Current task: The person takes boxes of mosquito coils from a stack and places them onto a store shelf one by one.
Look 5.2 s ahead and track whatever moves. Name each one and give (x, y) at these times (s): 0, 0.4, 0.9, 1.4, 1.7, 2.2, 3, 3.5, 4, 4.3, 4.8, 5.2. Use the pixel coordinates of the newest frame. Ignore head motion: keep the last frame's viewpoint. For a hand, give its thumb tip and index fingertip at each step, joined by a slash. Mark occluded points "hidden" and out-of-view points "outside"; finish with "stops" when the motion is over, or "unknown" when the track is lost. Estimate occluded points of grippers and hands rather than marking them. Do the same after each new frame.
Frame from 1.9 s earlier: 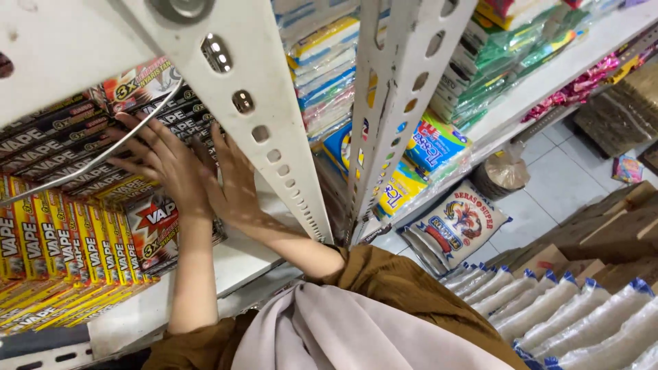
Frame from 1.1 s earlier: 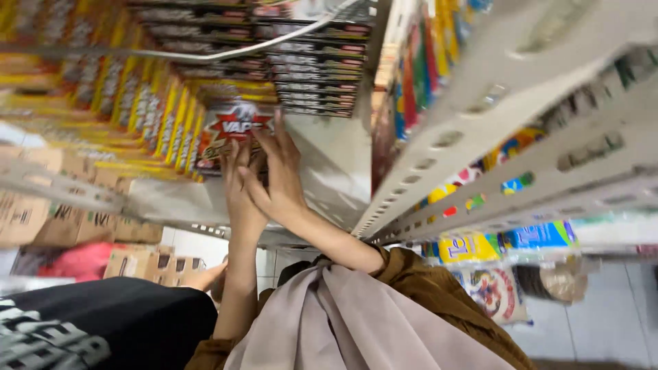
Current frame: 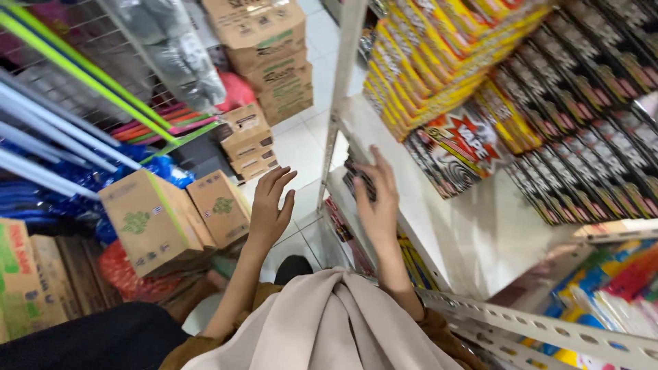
bundle of VAPE mosquito coil boxes: hidden outside outside outside outside outside outside outside (83, 288) (147, 303) (269, 290) (384, 191)
left hand: (293, 192)/(293, 174) (191, 228)/(187, 211) (82, 270)/(83, 254) (30, 301)/(32, 284) outside outside outside outside/(10, 275) (73, 304)/(100, 273) (129, 315)/(155, 281) (244, 285)/(267, 246) (341, 197)/(353, 170)
right hand: (357, 179)/(358, 166) (227, 212)/(223, 199) (102, 257)/(100, 242) (38, 278)/(35, 263) (5, 285)/outside outside outside (12, 283)/(28, 268) (93, 292)/(110, 266) (116, 325)/(131, 296) (230, 327)/(272, 315) (350, 225)/(381, 220)

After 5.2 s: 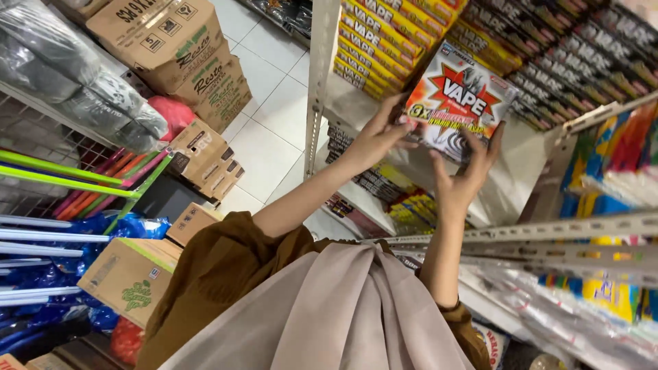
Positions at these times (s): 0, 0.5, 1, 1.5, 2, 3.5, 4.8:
bundle of VAPE mosquito coil boxes: (459, 104) (454, 94) (452, 88) (438, 68) stops
left hand: (408, 131)/(408, 100) (403, 118)/(413, 88) (417, 122)/(418, 82) (384, 163)/(374, 124) (298, 242)/(283, 225) outside outside
right hand: (429, 154)/(465, 134) (447, 112)/(496, 90) (457, 106)/(491, 81) (430, 116)/(451, 98) (322, 215)/(316, 204) outside outside/(96, 355)

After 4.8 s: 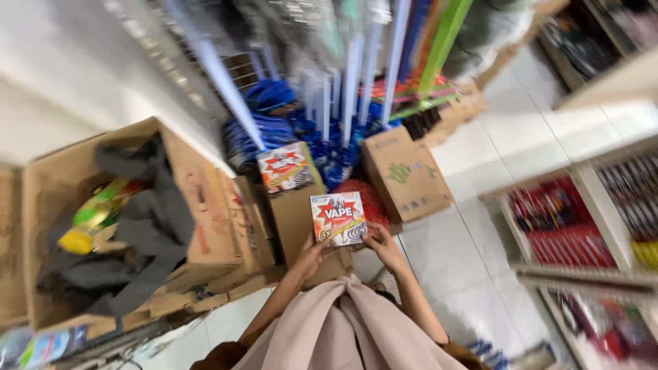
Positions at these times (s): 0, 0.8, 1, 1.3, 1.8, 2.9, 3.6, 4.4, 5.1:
bundle of VAPE mosquito coil boxes: (338, 219) (576, 291) (633, 297) outside outside outside outside stops
left hand: (327, 238)/(323, 225) (542, 293)/(537, 270) (595, 298)/(588, 274) outside/(656, 235) outside outside outside (543, 249)/(541, 229) (364, 313)/(352, 298)
right hand: (365, 235)/(365, 225) (598, 316)/(638, 304) (630, 322)/outside outside outside outside outside (577, 235)/(576, 220) (384, 290)/(372, 277)

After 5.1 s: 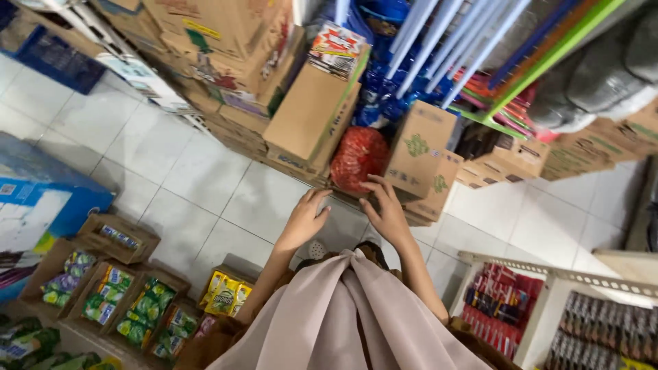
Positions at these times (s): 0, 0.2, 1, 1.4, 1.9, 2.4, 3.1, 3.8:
bundle of VAPE mosquito coil boxes: (338, 48) (338, 48) (334, 65) (327, 81) (340, 125) (381, 209) (478, 345) outside
left hand: (329, 208)/(330, 190) (315, 191)/(315, 176) (312, 92)/(304, 73) (306, 96)/(300, 96) (320, 141)/(325, 131) (358, 201)/(373, 190) (452, 325)/(465, 314) outside
right hand: (362, 200)/(363, 183) (351, 168)/(351, 152) (337, 104)/(350, 93) (338, 108)/(343, 110) (345, 146)/(364, 139) (412, 224)/(445, 228) outside outside

